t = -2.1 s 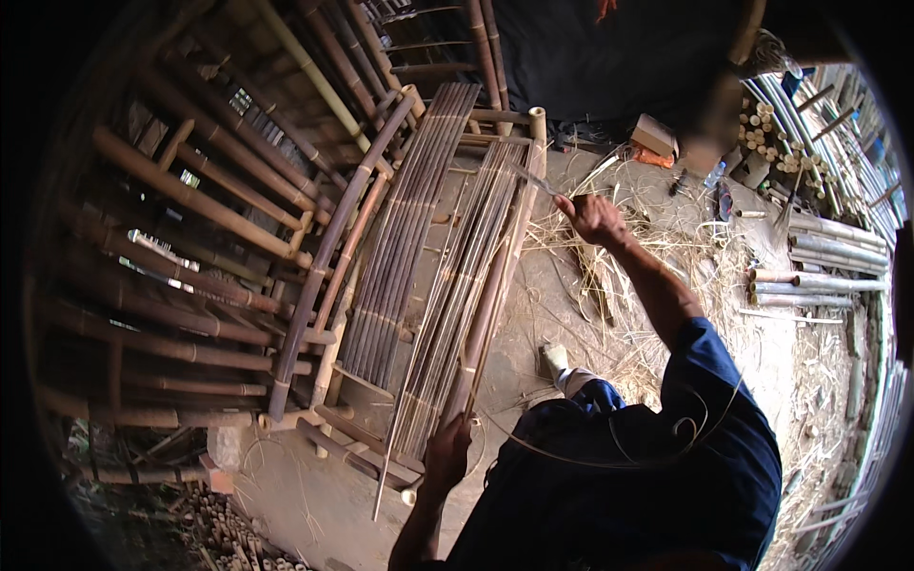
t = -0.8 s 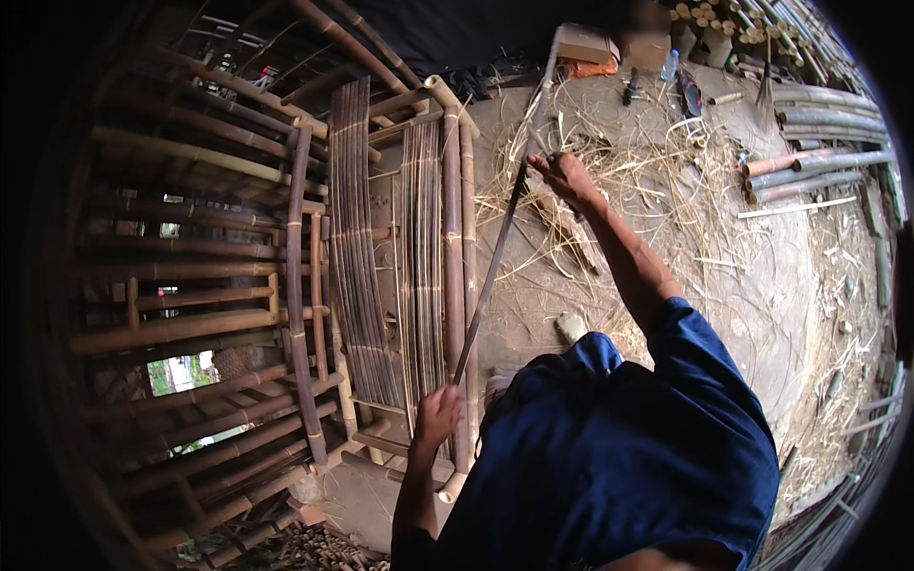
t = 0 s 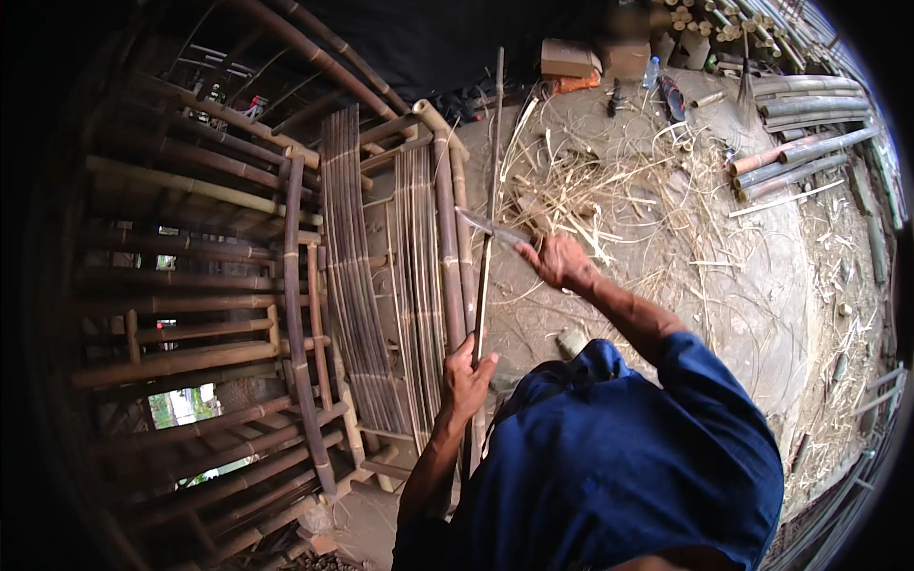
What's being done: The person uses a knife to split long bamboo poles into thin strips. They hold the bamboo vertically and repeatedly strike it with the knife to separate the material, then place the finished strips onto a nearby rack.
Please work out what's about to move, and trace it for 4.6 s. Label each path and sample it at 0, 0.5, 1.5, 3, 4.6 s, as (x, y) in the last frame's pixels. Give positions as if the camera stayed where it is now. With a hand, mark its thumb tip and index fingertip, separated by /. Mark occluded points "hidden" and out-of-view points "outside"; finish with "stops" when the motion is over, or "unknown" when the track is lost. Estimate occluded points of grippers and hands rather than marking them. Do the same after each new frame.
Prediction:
large knife: (510, 238) (550, 130) (510, 230) (603, 155) (603, 98)
long thin bamboo strip: (484, 271) (496, 283) (473, 296) (521, 287) (514, 279)
left hand: (491, 356)/(483, 334) (467, 445)/(459, 416) (470, 368)/(468, 345) (431, 414)/(433, 423) (444, 453)/(444, 450)
right hand: (515, 256)/(540, 263) (560, 146)/(574, 165) (516, 256)/(542, 253) (577, 161)/(577, 182) (605, 106)/(628, 123)

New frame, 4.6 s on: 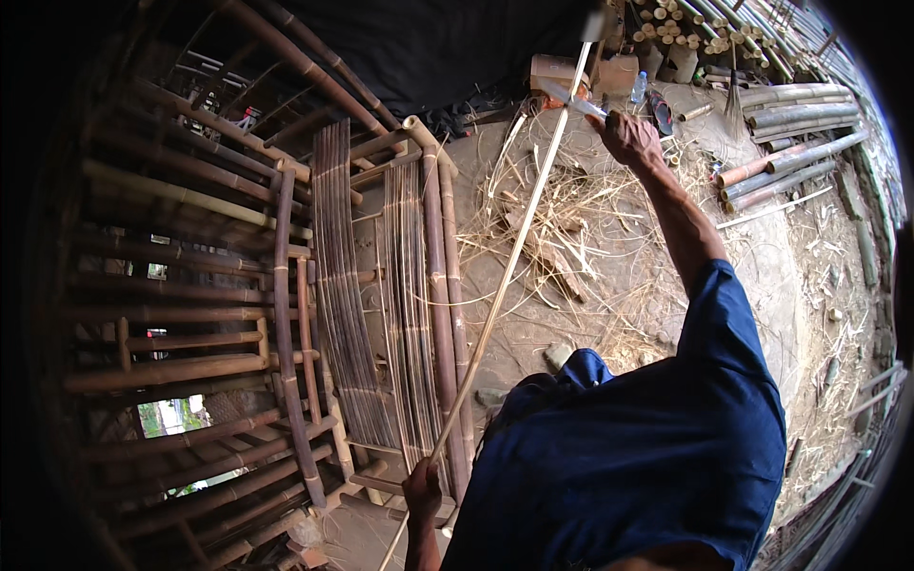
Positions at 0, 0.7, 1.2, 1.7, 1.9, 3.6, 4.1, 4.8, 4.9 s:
large knife: (590, 110) (518, 294) (548, 198) (562, 165) (508, 217) (464, 341) (489, 269) (509, 277) (491, 337)
long thin bamboo strip: (503, 290) (504, 269) (516, 281) (523, 278) (492, 284) (413, 366) (449, 365) (463, 354) (470, 351)
left hand: (437, 461)/(437, 458) (498, 374)/(495, 356) (488, 424)/(482, 401) (463, 440)/(461, 434) (462, 353)/(464, 335) (416, 393)/(418, 393) (436, 420)/(436, 415) (458, 414)/(460, 407) (466, 405)/(470, 400)
right hand: (592, 118)/(615, 134) (529, 303)/(547, 290) (555, 210)/(576, 222) (543, 181)/(541, 200) (494, 237)/(492, 251) (475, 342)/(493, 316) (488, 288)/(523, 280) (513, 278)/(518, 265) (500, 319)/(519, 310)

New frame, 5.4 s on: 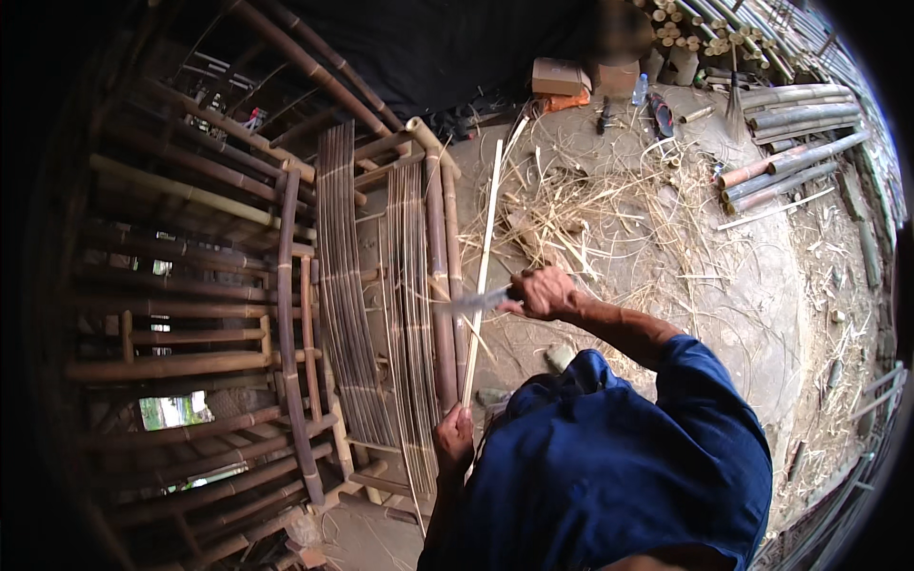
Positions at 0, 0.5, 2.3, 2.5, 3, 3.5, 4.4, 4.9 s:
large knife: (493, 298) (544, 232) (292, 246) (282, 261) (306, 282) (315, 287) (362, 246) (365, 250)
long thin bamboo strip: (476, 328) (471, 346) (367, 350) (338, 366) (356, 363) (348, 360) (377, 294) (381, 295)
long thin bamboo strip: (391, 374) (391, 374) (391, 374) (319, 437) (433, 401) stops
left hand: (464, 409)/(469, 414) (453, 432)/(451, 421) (357, 418)/(362, 417) (327, 420)/(330, 413) (349, 418)/(350, 415) (326, 406)/(325, 415) (364, 317)/(362, 323) (368, 320)/(368, 325)
right hand: (503, 307)/(526, 290) (533, 221)/(540, 238) (301, 261)/(295, 253) (281, 271)/(288, 274) (301, 295)/(310, 292) (313, 299)/(318, 299) (359, 258)/(369, 258) (361, 260)/(371, 261)

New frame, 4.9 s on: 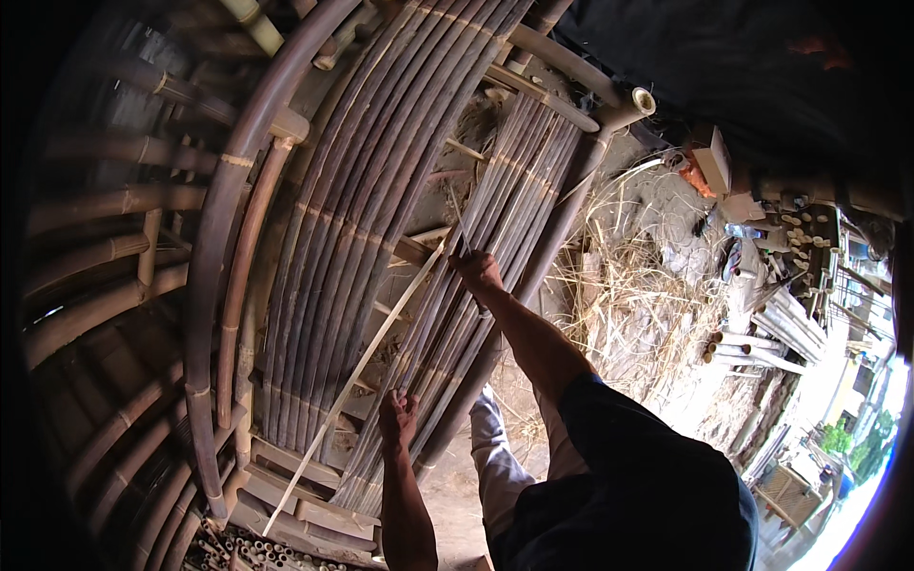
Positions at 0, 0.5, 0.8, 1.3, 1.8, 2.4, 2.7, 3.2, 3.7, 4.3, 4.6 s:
large knife: (463, 233) (526, 324) (577, 396) (572, 365) (602, 421) (631, 477) (623, 490) (611, 509) outside outside outside
long thin bamboo strip: (436, 328) (442, 348) hidden hidden hidden hidden hidden hidden hidden hidden hidden
long thin bamboo strip: (357, 371) (357, 371) (357, 371) (357, 371) (357, 371) (341, 403) (376, 398) (417, 416) outside outside outside
left hand: (416, 396)/(403, 391) (377, 429)/(353, 425) (373, 438)/(349, 429) (383, 423)/(351, 415) (390, 414)/(354, 398) (331, 452)/(310, 438) (372, 478)/(337, 456) (408, 478)/(399, 478) outside outside outside
right hand: (448, 258)/(461, 266) (514, 354)/(524, 351) (571, 422)/(584, 415) (557, 362)/(571, 338) (499, 155)/(471, 127) (630, 487)/(642, 488) (605, 518)/(609, 525) (606, 513)/(608, 521) outside outside outside

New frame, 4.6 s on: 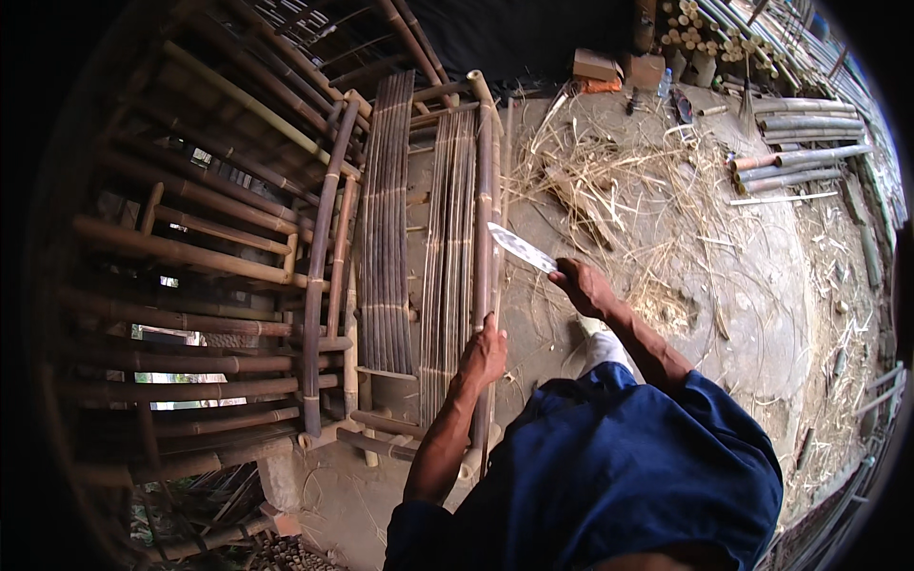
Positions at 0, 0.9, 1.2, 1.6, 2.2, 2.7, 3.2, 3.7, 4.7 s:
large knife: (540, 261) (513, 274) (586, 112) (578, 136) (644, 56) (501, 256) (537, 176) (550, 116) (477, 243)
long thin bamboo strip: (491, 293) (532, 231) (572, 209) (552, 232) (547, 226) (508, 225) (520, 215) (509, 228) (492, 228)
left hand: (502, 332)/(492, 320) (542, 261)/(525, 244) (547, 339)/(536, 305) (514, 394)/(504, 358) (493, 387)/(502, 385) (525, 238)/(491, 225) (523, 333)/(494, 294) (496, 415)/(471, 372) (502, 239)/(500, 237)
right hand: (552, 271)/(561, 273) (544, 284)/(553, 271) (591, 126)/(600, 145) (577, 136)/(597, 147) (648, 75)/(653, 88) (527, 259)/(538, 253) (547, 166)/(548, 165) (556, 112)/(576, 135) (507, 236)/(524, 230)

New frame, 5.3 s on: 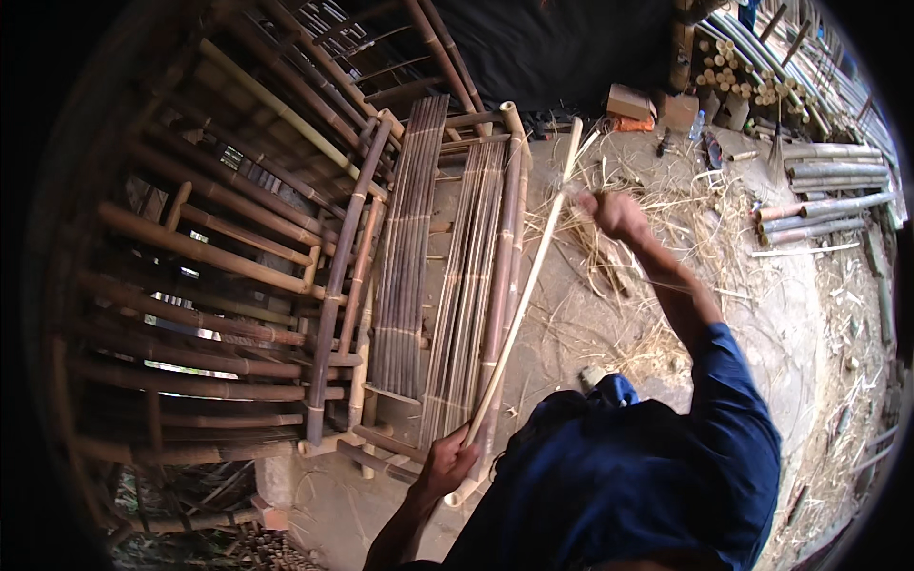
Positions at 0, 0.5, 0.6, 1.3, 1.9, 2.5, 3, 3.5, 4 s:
large knife: (574, 194) (670, 114) (642, 116) (517, 242) (558, 188) (533, 254) (528, 262) (531, 246) (567, 269)
long thin bamboo strip: (517, 321) (552, 339) (515, 330) (494, 304) (504, 306) (494, 307) (499, 324) (504, 327) (517, 276)
left hand: (481, 446)/(486, 420) (456, 503)/(464, 495) (467, 446)/(477, 453) (513, 347)/(484, 314) (477, 459)/(464, 419) (473, 428)/(461, 396) (476, 452)/(463, 419) (472, 460)/(458, 434) (504, 373)/(493, 355)
right hand: (566, 208)/(584, 216) (667, 130)/(677, 155) (652, 137)/(659, 155) (526, 259)/(545, 268) (569, 205)/(583, 204) (554, 249)/(571, 252) (541, 272)/(560, 266) (545, 255)/(563, 250) (542, 274)/(534, 289)

